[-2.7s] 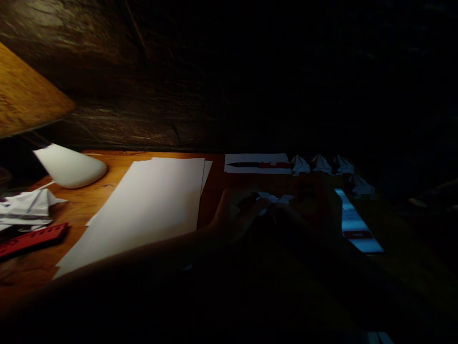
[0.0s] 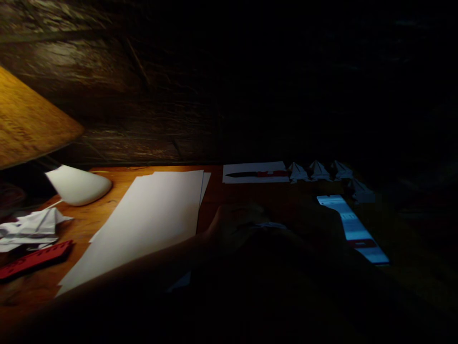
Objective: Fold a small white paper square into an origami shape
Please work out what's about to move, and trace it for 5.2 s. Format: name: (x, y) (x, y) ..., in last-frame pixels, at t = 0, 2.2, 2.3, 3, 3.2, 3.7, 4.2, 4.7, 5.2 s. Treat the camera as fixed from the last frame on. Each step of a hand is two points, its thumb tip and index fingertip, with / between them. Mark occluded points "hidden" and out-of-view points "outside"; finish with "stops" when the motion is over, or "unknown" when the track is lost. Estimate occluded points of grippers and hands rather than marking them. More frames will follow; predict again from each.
small white folded origami paper: (269, 226) hidden hidden (258, 218) (260, 221) (263, 217) (269, 210) (271, 217) (266, 216)
left hand: (263, 227)/(268, 224) (260, 229)/(259, 232) (260, 229)/(259, 232) (263, 221)/(263, 219) (265, 223)/(264, 223) (267, 220)/(266, 221) (269, 216)/(268, 210) (268, 220)/(268, 217) (268, 219)/(263, 219)
right hand: (279, 230)/(272, 214) (268, 239)/(260, 222) (266, 237)/(259, 219) (272, 226)/(274, 222) (272, 225)/(272, 223) (274, 221)/(269, 218) (275, 209)/(273, 210) (274, 217)/(271, 214) (275, 216)/(272, 206)

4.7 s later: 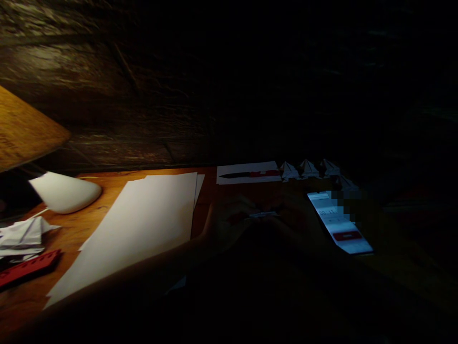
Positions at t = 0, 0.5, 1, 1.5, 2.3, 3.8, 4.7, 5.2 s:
small white folded origami paper: (263, 215) (258, 215) (257, 217) (259, 219) (261, 220) (256, 210) (257, 223) (255, 221)
left hand: (260, 218)/(261, 216) (260, 217)/(256, 218) (260, 218)/(257, 215) (260, 221)/(253, 217) (260, 223)/(261, 218) (256, 208)/(249, 209) (261, 226)/(257, 227) (258, 223)/(254, 224)
right hand: (266, 215)/(263, 213) (267, 214)/(264, 205) (268, 216)/(263, 200) (269, 219)/(265, 209) (268, 219)/(269, 218) (257, 220)/(257, 212) (262, 213)/(270, 221) (259, 217)/(260, 218)

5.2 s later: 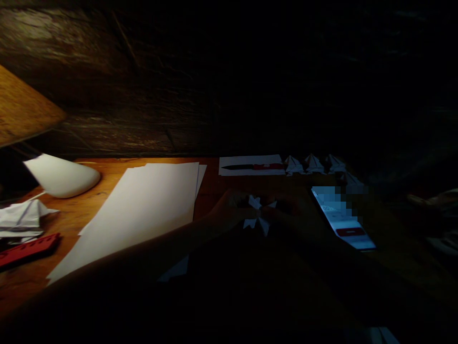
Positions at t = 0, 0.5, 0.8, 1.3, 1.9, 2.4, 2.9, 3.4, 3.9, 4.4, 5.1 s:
small white folded origami paper: (258, 213) (262, 214) (261, 216) (263, 204) (265, 206) (261, 202) (260, 199) (258, 200) (258, 210) (258, 212) (258, 191)
left hand: (262, 215)/(258, 216) (267, 213)/(260, 213) (263, 216)/(257, 213) (261, 204)/(254, 202) (263, 210)/(259, 211) (263, 209)/(260, 208) (262, 208)/(260, 203) (261, 210)/(257, 210) (259, 212)/(255, 213) (259, 215)/(258, 213) (256, 200)/(253, 201)
right hand: (263, 209)/(264, 210) (266, 210)/(267, 209) (264, 212)/(268, 215) (261, 212)/(262, 204) (261, 218)/(263, 209) (263, 212)/(265, 210) (264, 207)/(264, 202) (261, 209)/(263, 204) (263, 204)/(264, 208) (265, 207)/(272, 212) (267, 204)/(266, 201)

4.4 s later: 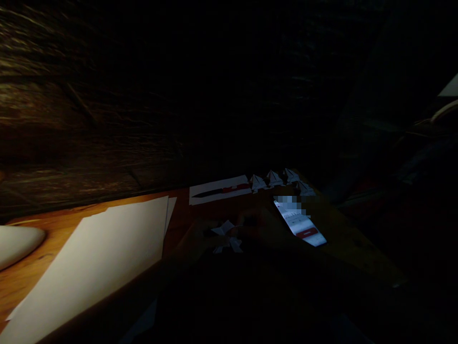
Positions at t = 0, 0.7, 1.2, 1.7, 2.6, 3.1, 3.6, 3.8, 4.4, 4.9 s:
small white folded origami paper: (227, 236) (226, 215) (226, 219) (226, 219) (227, 214) (228, 230) (225, 230) (224, 225) (229, 220) (229, 221)
left hand: (229, 239)/(229, 237) (226, 224)/(225, 225) (225, 225)/(227, 220) (227, 224)/(229, 218) (227, 224)/(227, 228) (224, 224)/(224, 229) (225, 229)/(224, 227) (218, 226)/(219, 223) (214, 212)/(218, 211) (222, 220)/(220, 223)
right hand: (230, 231)/(239, 233) (232, 227)/(233, 224) (231, 232)/(234, 228) (229, 227)/(237, 231) (235, 213)/(232, 207) (231, 229)/(238, 230) (233, 231)/(235, 216) (234, 222)/(233, 214) (234, 228)/(235, 218) (234, 231)/(233, 222)

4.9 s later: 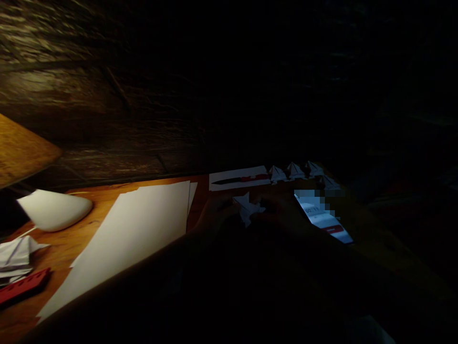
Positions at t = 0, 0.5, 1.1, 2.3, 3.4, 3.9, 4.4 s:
small white folded origami paper: (248, 208) (247, 209) (246, 222) (249, 207) stops
left hand: (242, 206)/(239, 210) (238, 204)/(235, 210) (247, 217)/(244, 219) (255, 229)/(251, 213) (238, 204)/(242, 203) (241, 206)/(244, 201) (251, 223)/(248, 203)
right hand: (252, 218)/(252, 209) (253, 219)/(250, 208) (258, 225)/(253, 223) (258, 209)/(251, 199) (257, 208)/(253, 195) (257, 213)/(247, 198) (258, 212)/(250, 196)

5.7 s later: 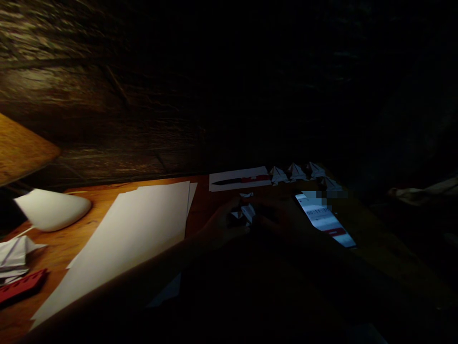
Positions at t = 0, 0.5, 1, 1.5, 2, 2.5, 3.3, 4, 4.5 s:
small white folded origami paper: (245, 209) (248, 209) (247, 204) (248, 200) (248, 206) (247, 210) (248, 218) (253, 225) (257, 234)
left hand: (249, 229)/(250, 207) (242, 218)/(250, 209) (240, 213)/(247, 206) (244, 215)/(249, 209) (239, 203)/(243, 197) (244, 211)/(243, 207) (245, 211)/(246, 204) (247, 219)/(258, 214) (252, 234)/(264, 231)
right hand: (257, 218)/(243, 200) (261, 219)/(242, 201) (259, 211)/(255, 188) (260, 205)/(259, 193) (260, 206)/(260, 193) (259, 205)/(256, 198) (257, 209)/(254, 212) (269, 209)/(259, 206) (268, 212)/(263, 211)

